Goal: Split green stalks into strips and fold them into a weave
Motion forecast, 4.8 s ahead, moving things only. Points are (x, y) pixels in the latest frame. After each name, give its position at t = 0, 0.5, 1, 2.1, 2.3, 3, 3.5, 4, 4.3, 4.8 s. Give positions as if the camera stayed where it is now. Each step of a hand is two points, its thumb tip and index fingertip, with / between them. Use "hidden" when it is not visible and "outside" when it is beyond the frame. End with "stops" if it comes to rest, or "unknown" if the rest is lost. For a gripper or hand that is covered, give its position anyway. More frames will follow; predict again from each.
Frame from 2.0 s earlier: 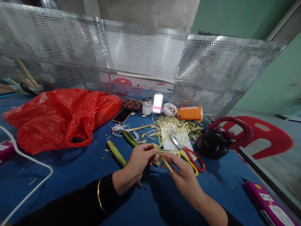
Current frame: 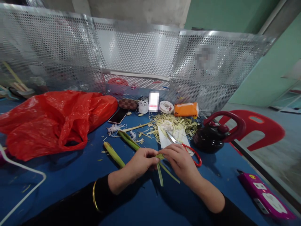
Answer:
left hand: (162, 161)/(162, 161) (162, 162)/(161, 158) (165, 159)/(159, 155) (161, 154)/(156, 151) (160, 153)/(156, 150) (163, 154)/(159, 153) (163, 154)/(160, 152) (164, 154)/(161, 153) stops
right hand: (166, 154)/(158, 154) (165, 156)/(159, 156) (165, 155)/(161, 151) (165, 152)/(164, 157) (165, 153)/(166, 160) (163, 154)/(164, 158) (164, 153)/(163, 153) (163, 153)/(163, 154) (163, 155)/(162, 156) (162, 154)/(165, 158)

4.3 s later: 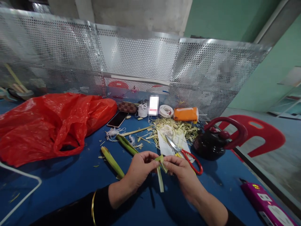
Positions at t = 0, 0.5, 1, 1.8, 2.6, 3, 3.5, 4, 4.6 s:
pale green woven leaf strips: (161, 162) (160, 162) (161, 163) (162, 166) (160, 164) (161, 166) (161, 164) (160, 166) (160, 169)
left hand: (163, 162)/(161, 160) (162, 162)/(161, 161) (162, 163)/(162, 163) (160, 166)/(163, 165) (161, 162)/(159, 161) (159, 166)/(160, 165) (161, 164)/(159, 163) (159, 166)/(159, 166) (157, 168)/(158, 170)
right hand: (162, 162)/(162, 163) (162, 161)/(165, 166) (163, 161)/(164, 165) (165, 162)/(165, 166) (163, 163)/(165, 166) (163, 165)/(166, 169) (162, 162)/(163, 157) (159, 162)/(160, 165) (162, 162)/(162, 168)

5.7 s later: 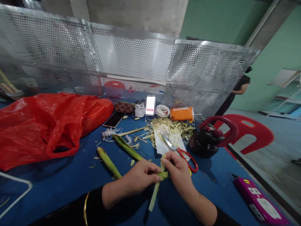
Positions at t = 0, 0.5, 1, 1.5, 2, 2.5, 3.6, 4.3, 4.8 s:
pale green woven leaf strips: (161, 175) (162, 176) (161, 152) (157, 138) (153, 134) (153, 132) (157, 137) (158, 140) (159, 150)
left hand: (162, 180)/(158, 184) (167, 176)/(164, 186) (168, 153)/(167, 159) (160, 139)/(160, 144) (157, 130)/(155, 138) (159, 132)/(158, 138) (157, 128)/(160, 136) (162, 141)/(159, 146) (164, 146)/(158, 155)
right hand: (162, 158)/(165, 163) (159, 159)/(163, 165) (156, 136)/(156, 140) (157, 132)/(160, 139) (155, 142)/(150, 140) (156, 148)/(149, 145) (164, 126)/(165, 134) (159, 134)/(162, 140) (155, 140)/(157, 143)

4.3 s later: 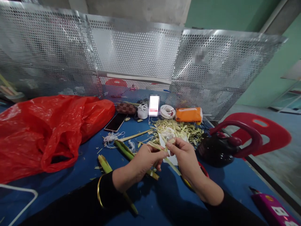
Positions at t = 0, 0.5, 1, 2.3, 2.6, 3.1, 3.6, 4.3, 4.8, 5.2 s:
pale green woven leaf strips: (166, 151) (167, 162) (167, 166) (162, 146) (162, 148) (163, 151) (164, 152) (163, 156) (165, 161) (167, 159)
left hand: (171, 153)/(167, 158) (173, 158)/(166, 168) (171, 169)/(165, 177) (166, 144)/(164, 148) (163, 139)/(165, 151) (168, 154)/(166, 157) (170, 156)/(165, 160) (167, 157)/(162, 164) (168, 161)/(163, 168) (171, 163)/(164, 168)
right hand: (166, 143)/(170, 150) (162, 150)/(164, 154) (163, 149)/(164, 155) (164, 152)/(170, 162) (166, 140)/(168, 148) (165, 145)/(166, 151) (165, 145)/(167, 151) (162, 150)/(163, 151) (165, 149)/(166, 153) (164, 148)/(165, 152)

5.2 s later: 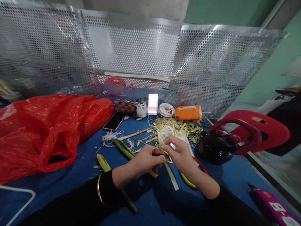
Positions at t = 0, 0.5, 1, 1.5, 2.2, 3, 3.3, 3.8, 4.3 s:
pale green woven leaf strips: (165, 157) (162, 147) (162, 153) (159, 140) (158, 139) (158, 139) (157, 143) (158, 141) (162, 150)
left hand: (169, 161)/(162, 166) (163, 140)/(165, 151) (169, 153)/(166, 157) (165, 142)/(165, 141) (162, 142)/(159, 137) (162, 140)/(160, 140) (160, 139)/(159, 140) (159, 134)/(159, 144) (166, 150)/(164, 155)
right hand: (162, 147)/(164, 151) (168, 132)/(168, 137) (162, 141)/(167, 149) (182, 132)/(180, 135) (160, 149)/(162, 159) (163, 140)/(165, 149) (160, 148)/(165, 159) (165, 136)/(165, 146) (165, 141)/(167, 148)

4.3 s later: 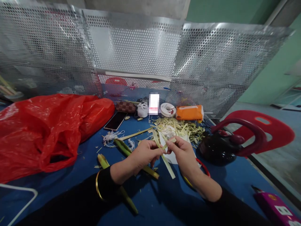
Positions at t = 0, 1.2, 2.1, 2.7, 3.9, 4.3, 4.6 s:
pale green woven leaf strips: (163, 150) (165, 155) (163, 151) (159, 138) (161, 147) (160, 145) (161, 149)
left hand: (167, 150)/(165, 155) (167, 150)/(165, 161) (168, 150)/(169, 153) (162, 139)/(160, 135) (161, 143)/(162, 143) (160, 144)/(160, 143) (162, 145)/(168, 143)
right hand: (166, 141)/(168, 149) (168, 139)/(167, 141) (166, 139)/(168, 147) (158, 148)/(157, 155) (172, 145)/(168, 152) (169, 146)/(165, 151) (163, 148)/(161, 150)

